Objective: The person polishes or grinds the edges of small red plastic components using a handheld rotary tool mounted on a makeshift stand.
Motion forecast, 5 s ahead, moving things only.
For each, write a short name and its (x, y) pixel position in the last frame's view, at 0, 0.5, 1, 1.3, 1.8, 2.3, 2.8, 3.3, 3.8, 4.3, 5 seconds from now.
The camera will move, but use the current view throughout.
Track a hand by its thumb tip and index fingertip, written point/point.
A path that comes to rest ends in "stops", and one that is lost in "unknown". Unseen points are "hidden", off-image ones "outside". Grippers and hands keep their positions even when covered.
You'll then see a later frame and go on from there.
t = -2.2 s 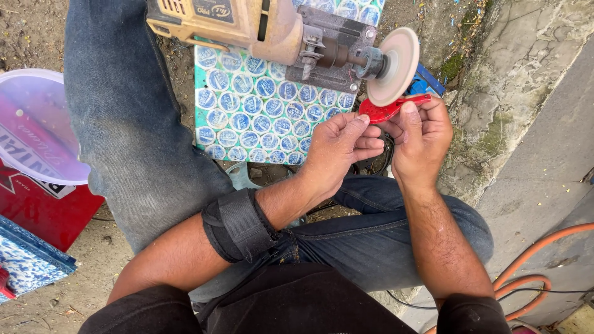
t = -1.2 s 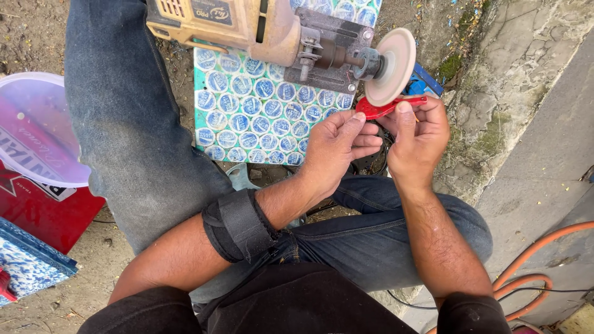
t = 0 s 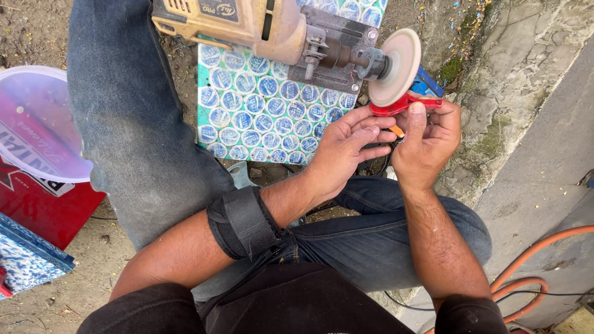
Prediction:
red perforated plastic piece with handle: (399, 106) (403, 106) (403, 103) (399, 105) (391, 108) (383, 109) (384, 111) (392, 112) (388, 113) (395, 109) (400, 114)
left hand: (375, 127)/(385, 110) (377, 129)/(388, 115) (375, 126)/(386, 113) (372, 128)/(383, 114) (366, 131)/(374, 115) (359, 127)/(371, 120) (354, 119)/(367, 124) (362, 119)/(373, 128) (365, 122)/(372, 116) (372, 119)/(380, 111) (379, 130)/(383, 120)
right hand: (419, 105)/(423, 102) (423, 106)/(427, 103) (424, 103)/(425, 100) (421, 103)/(420, 100) (412, 102)/(412, 103) (405, 104)/(406, 102) (405, 107)/(406, 103) (413, 111)/(415, 107) (411, 106)/(410, 104) (417, 107)/(419, 102) (426, 110)/(427, 104)

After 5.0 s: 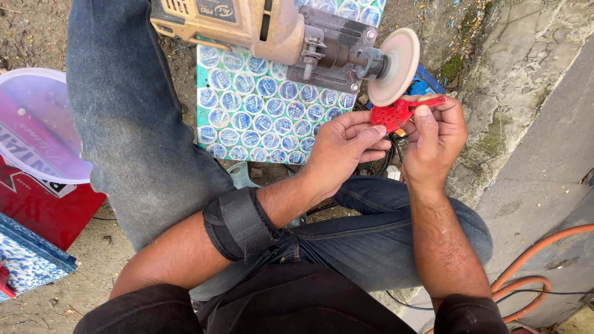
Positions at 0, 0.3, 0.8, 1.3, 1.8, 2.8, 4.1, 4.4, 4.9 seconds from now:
red perforated plastic piece with handle: (400, 112) (403, 118) (402, 120) (389, 116) (383, 116) (385, 114) (390, 113) stops
left hand: (379, 128)/(383, 119) (381, 136)/(383, 125) (382, 133)/(383, 119) (372, 125)/(376, 112) (366, 120)/(372, 112) (371, 121)/(374, 111) (370, 120)/(381, 109) stops
right hand: (426, 108)/(427, 102) (430, 113)/(426, 107) (429, 112)/(426, 108) (412, 105)/(407, 100) (406, 97)/(394, 90) (406, 95)/(390, 88) (414, 87)/(404, 83) stops

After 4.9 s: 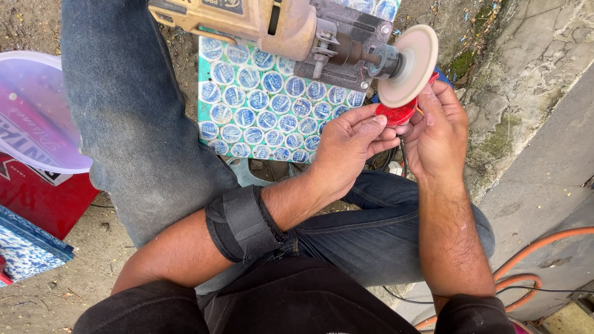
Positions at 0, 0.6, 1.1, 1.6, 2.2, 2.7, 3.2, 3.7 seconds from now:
red perforated plastic piece with handle: (402, 110) (403, 112) (402, 111) (403, 108) (394, 115) (404, 145) (406, 143) (399, 152)
left hand: (382, 118)/(394, 110) (384, 120)/(390, 109) (384, 119)/(388, 109) (384, 116)/(389, 107) (377, 122)/(380, 111) (391, 150)/(391, 138) (395, 153)/(391, 143) (389, 152)/(386, 140)
right hand: (429, 85)/(418, 80) (429, 90)/(416, 86) (426, 92)/(415, 89) (430, 86)/(415, 84) (418, 94)/(408, 88) (423, 126)/(417, 121) (414, 162)/(421, 121) (428, 145)/(426, 127)

